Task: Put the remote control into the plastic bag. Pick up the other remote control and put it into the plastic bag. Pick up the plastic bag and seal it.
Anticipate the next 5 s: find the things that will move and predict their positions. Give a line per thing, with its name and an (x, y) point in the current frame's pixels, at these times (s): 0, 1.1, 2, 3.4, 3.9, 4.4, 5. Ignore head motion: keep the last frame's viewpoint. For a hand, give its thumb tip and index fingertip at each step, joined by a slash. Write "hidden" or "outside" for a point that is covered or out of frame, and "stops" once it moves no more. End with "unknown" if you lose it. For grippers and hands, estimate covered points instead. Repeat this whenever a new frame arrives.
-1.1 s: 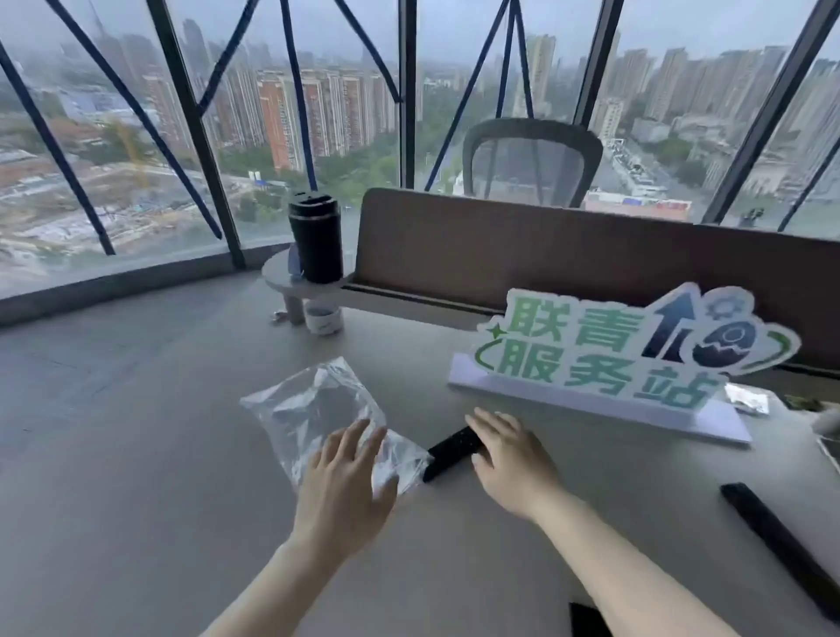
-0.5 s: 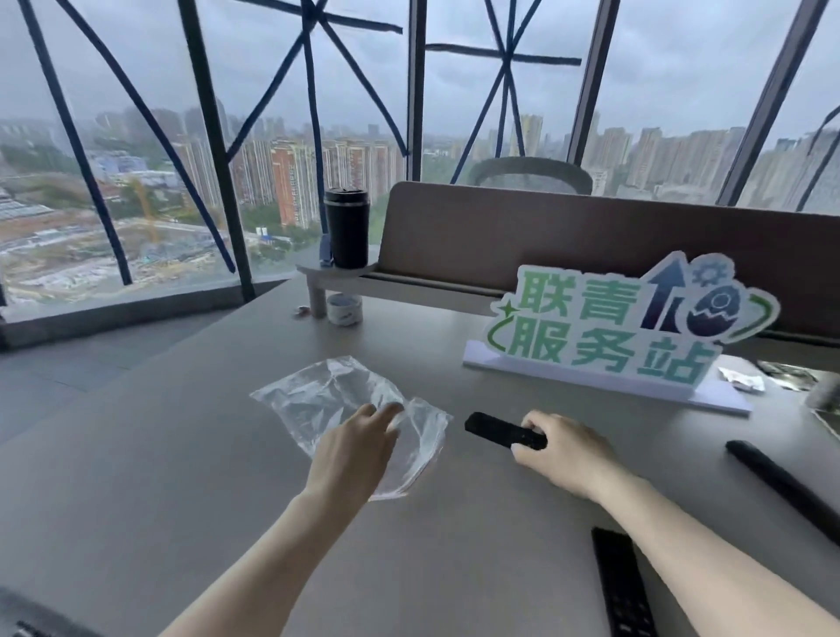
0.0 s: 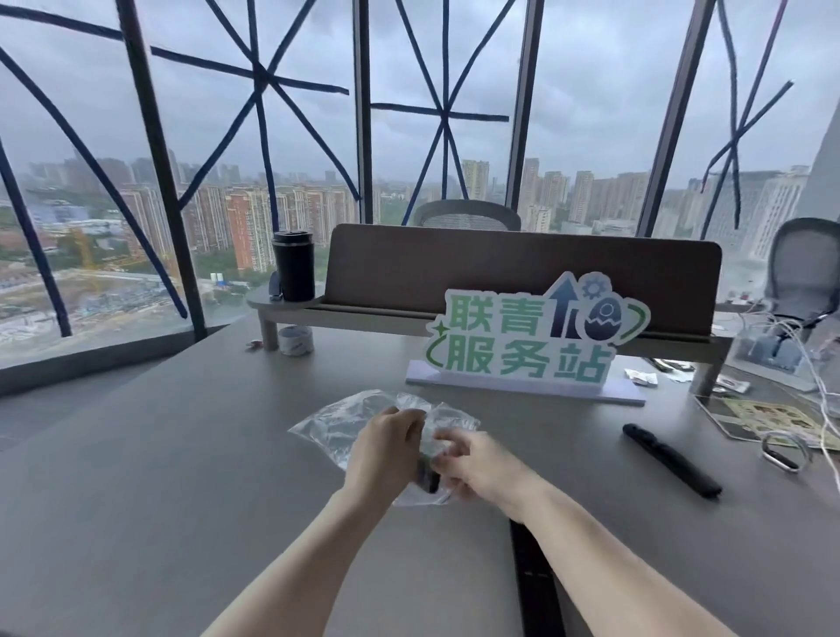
clear zip plastic bag: (374, 440) (469, 459) (473, 474) (467, 480) (523, 401) (555, 480) (593, 462)
small black remote control: (425, 474) (468, 484) (468, 484) hidden hidden hidden hidden
wide black remote control: (535, 584) (555, 484) (545, 530) (545, 530) (536, 463) (563, 563) (599, 543)
long slim black remote control: (672, 460) (672, 460) (670, 457) (482, 486) (506, 459) (525, 544) (546, 514)
left hand: (414, 422)/(419, 432) (542, 411)/(550, 406) (534, 457)/(528, 484) (467, 519)/(481, 480) (463, 308)/(447, 310) (481, 351)/(478, 356) (531, 335)/(539, 342)
right hand: (433, 464)/(426, 444) (534, 470)/(525, 462) (681, 472)/(687, 459) (579, 489)/(565, 490) (610, 317)/(599, 309) (641, 352)/(680, 370) (596, 332)/(592, 311)

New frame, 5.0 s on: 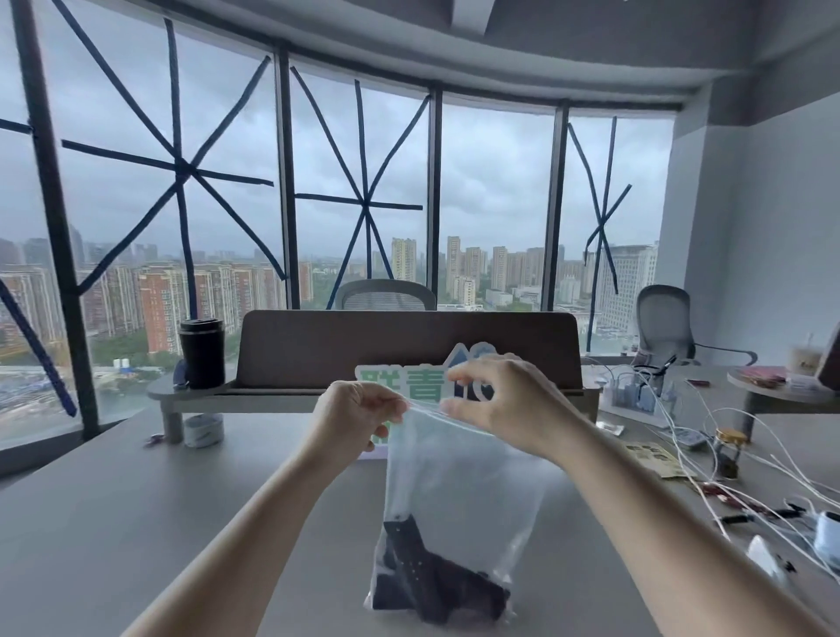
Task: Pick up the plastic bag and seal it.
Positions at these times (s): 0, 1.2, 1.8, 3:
clear zip plastic bag: (453, 512) (442, 515) (385, 491) (242, 463)
wide black remote control: (459, 587) (447, 591) (390, 567) hidden
long slim black remote control: (416, 569) (406, 571) (346, 546) hidden
left hand: (402, 406)/(407, 412) (397, 405)/(398, 415) (323, 389)/(326, 396) (167, 454)/(175, 457)
right hand: (443, 400)/(445, 382) (413, 407)/(418, 414) (460, 407)/(463, 420) (287, 473)/(289, 482)

